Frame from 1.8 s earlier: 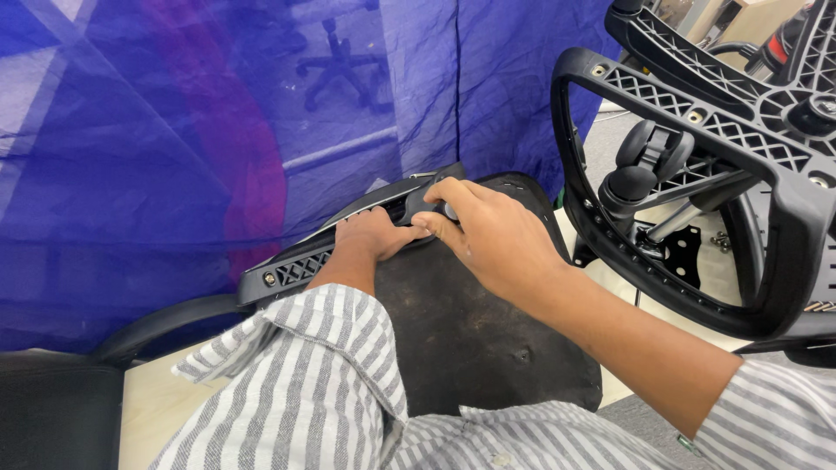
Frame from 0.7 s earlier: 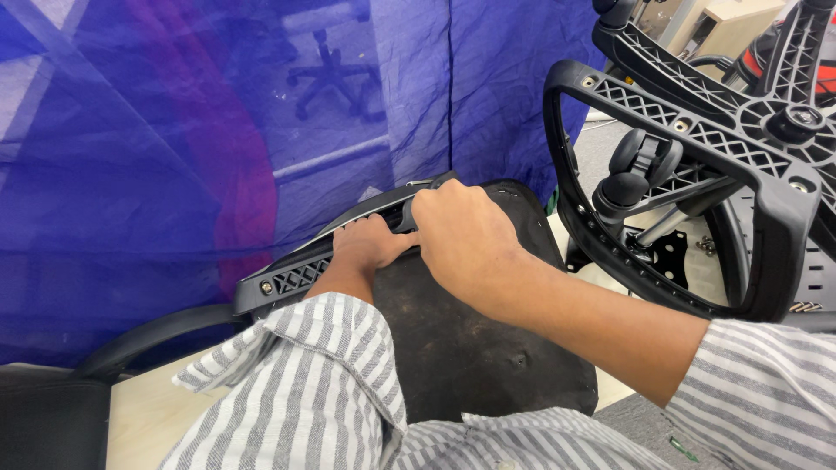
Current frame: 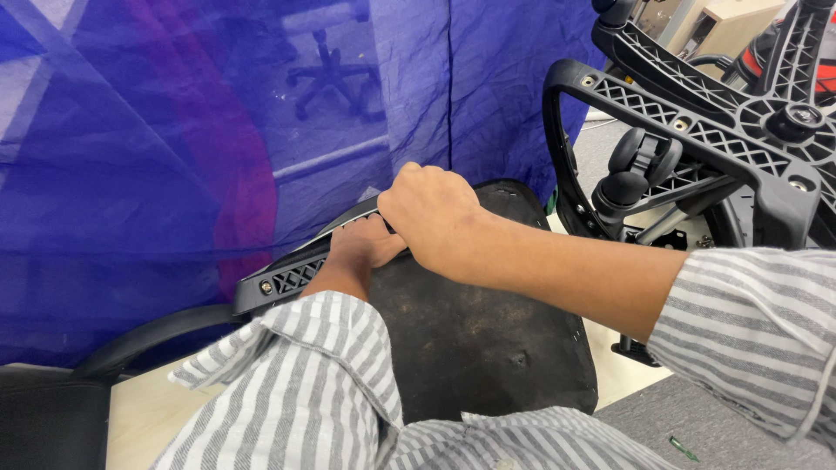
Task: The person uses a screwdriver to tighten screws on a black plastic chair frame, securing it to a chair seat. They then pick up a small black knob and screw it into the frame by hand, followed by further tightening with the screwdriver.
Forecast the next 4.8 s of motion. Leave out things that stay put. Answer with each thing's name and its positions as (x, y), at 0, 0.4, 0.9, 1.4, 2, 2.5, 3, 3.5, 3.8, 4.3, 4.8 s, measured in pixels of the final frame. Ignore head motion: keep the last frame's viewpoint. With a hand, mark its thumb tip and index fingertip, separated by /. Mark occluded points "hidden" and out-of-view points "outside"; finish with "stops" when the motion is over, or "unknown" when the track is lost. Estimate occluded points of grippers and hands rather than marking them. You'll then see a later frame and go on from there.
left hand: (419, 234)/(379, 227) (415, 233)/(377, 227) (418, 228)/(373, 224) (419, 225)/(374, 227) (419, 224)/(372, 224) (417, 224)/(372, 225) (413, 227)/(373, 228) (416, 226)/(372, 227) (412, 227)/(370, 225) (418, 222)/(369, 224) (402, 227)/(377, 226)
right hand: (428, 235)/(414, 215) (428, 237)/(411, 222) (422, 225)/(425, 215) (433, 233)/(417, 216) (421, 229)/(432, 216) (435, 243)/(419, 206) (431, 244)/(416, 222) (432, 242)/(430, 233) (443, 253)/(424, 209) (429, 257)/(432, 235) (383, 217)/(404, 218)

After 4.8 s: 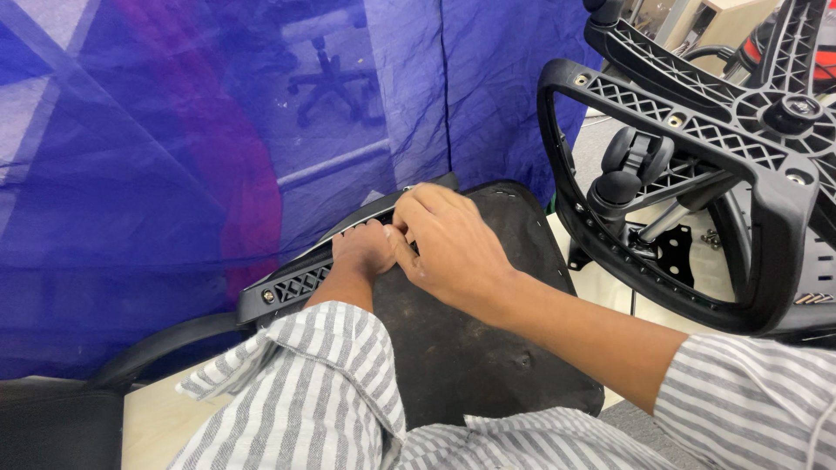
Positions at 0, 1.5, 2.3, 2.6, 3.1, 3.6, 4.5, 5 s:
red and black screwdriver: (410, 240) (438, 253) (430, 267) (426, 267) (434, 254) (441, 239) hidden hidden
left hand: (404, 232)/(379, 231) (419, 225)/(373, 235) stops
right hand: (384, 226)/(405, 227) (420, 274)/(418, 227) (417, 293)/(440, 275) (398, 291)/(463, 310) (419, 236)/(429, 230) (437, 249)/(439, 211) (431, 266)/(441, 237) (426, 255)/(450, 259)

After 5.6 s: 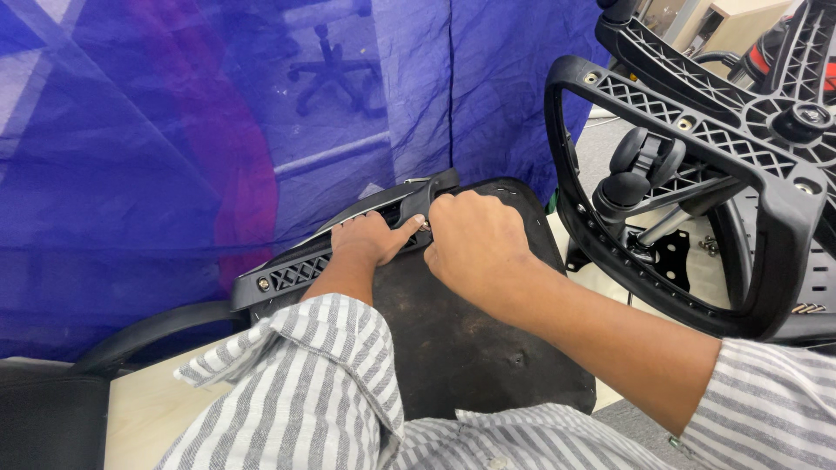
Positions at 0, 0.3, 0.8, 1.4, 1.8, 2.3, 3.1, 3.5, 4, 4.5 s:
red and black screwdriver: hidden (440, 236) (445, 271) (445, 261) (444, 258) (449, 261) (454, 258) (452, 260) (450, 254) (445, 270)
left hand: (423, 219)/(373, 224) (422, 217)/(371, 223) (422, 215)/(372, 222) (423, 216)/(374, 225) (421, 214)/(371, 222) (420, 214)/(370, 224) (422, 214)/(371, 223) (421, 214)/(370, 223) (421, 211)/(370, 223) (412, 206)/(368, 222)
right hand: (440, 243)/(456, 229) (446, 238)/(472, 267) (442, 248)/(435, 273) (436, 235)/(433, 258) (439, 234)/(432, 249) (450, 229)/(445, 257) (448, 245)/(429, 248) (437, 230)/(433, 252) (446, 228)/(423, 241) (433, 235)/(434, 258)

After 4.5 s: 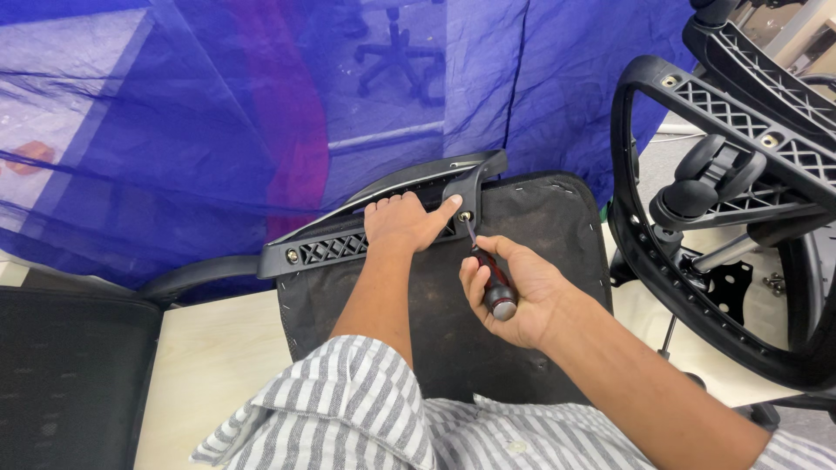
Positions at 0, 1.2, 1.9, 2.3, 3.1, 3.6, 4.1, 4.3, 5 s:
right hand: (481, 235)/(479, 260) (487, 244)/(477, 267) (497, 240)/(476, 265) (490, 242)/(477, 267) (491, 237)/(486, 262) (498, 242)/(477, 258) (495, 234)/(481, 261) (492, 241)/(482, 265) (489, 239)/(483, 265)

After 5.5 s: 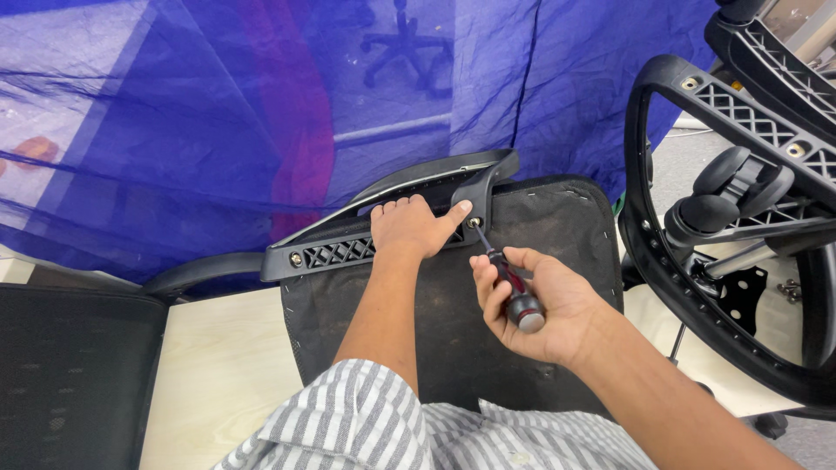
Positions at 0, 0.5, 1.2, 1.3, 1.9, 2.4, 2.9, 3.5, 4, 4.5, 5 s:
red and black screwdriver: (508, 281) (507, 282) (506, 284) (508, 284) (503, 290) (506, 281) (498, 286) (498, 284) (505, 276) (504, 283) (491, 283)
left hand: (469, 206)/(418, 213) (468, 205)/(419, 214) (468, 206)/(418, 212) (469, 205)/(418, 210) (470, 206)/(418, 211) (471, 206)/(418, 211) (478, 221)/(418, 216) (475, 223)/(415, 219) (474, 219)/(414, 215) (461, 202)/(410, 212) (449, 195)/(404, 214)
right hand: (506, 250)/(479, 262) (501, 244)/(499, 268) (510, 258)/(481, 271) (506, 254)/(481, 271) (504, 257)/(484, 275) (503, 243)/(492, 271) (498, 250)/(476, 271) (490, 243)/(478, 269) (504, 248)/(477, 260) (493, 245)/(486, 269) (489, 250)/(461, 268)

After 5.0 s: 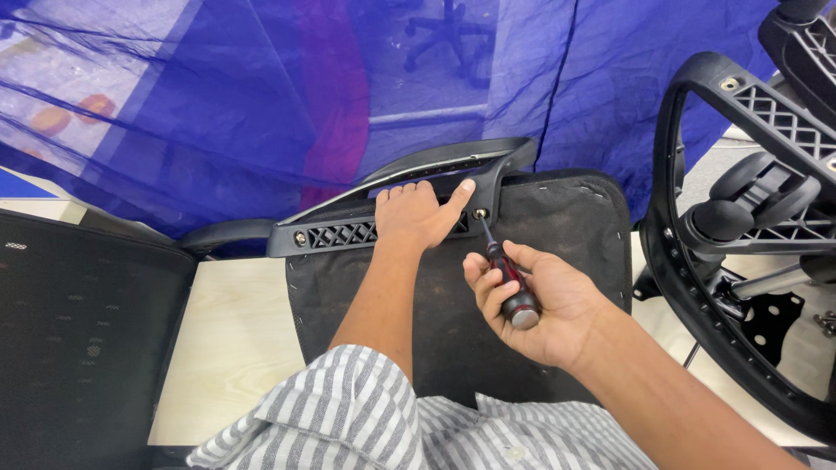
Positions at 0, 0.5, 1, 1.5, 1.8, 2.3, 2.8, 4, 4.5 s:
red and black screwdriver: (506, 275) (509, 278) (519, 277) (523, 269) (524, 270) (518, 270) (514, 273) (526, 261) (530, 264)
left hand: (471, 185)/(425, 201) (468, 187)/(425, 205) (468, 182)/(426, 204) (472, 183)/(429, 202) (481, 192)/(427, 198) (485, 203)/(428, 202) (486, 203)/(428, 200) (494, 207)/(435, 199) (500, 233)/(442, 199)
right hand: (507, 242)/(476, 258) (505, 244)/(494, 268) (517, 247)/(493, 265) (522, 243)/(496, 255) (516, 245)/(499, 250) (514, 232)/(491, 249) (503, 253)/(487, 253) (519, 231)/(500, 240) (525, 236)/(503, 243)

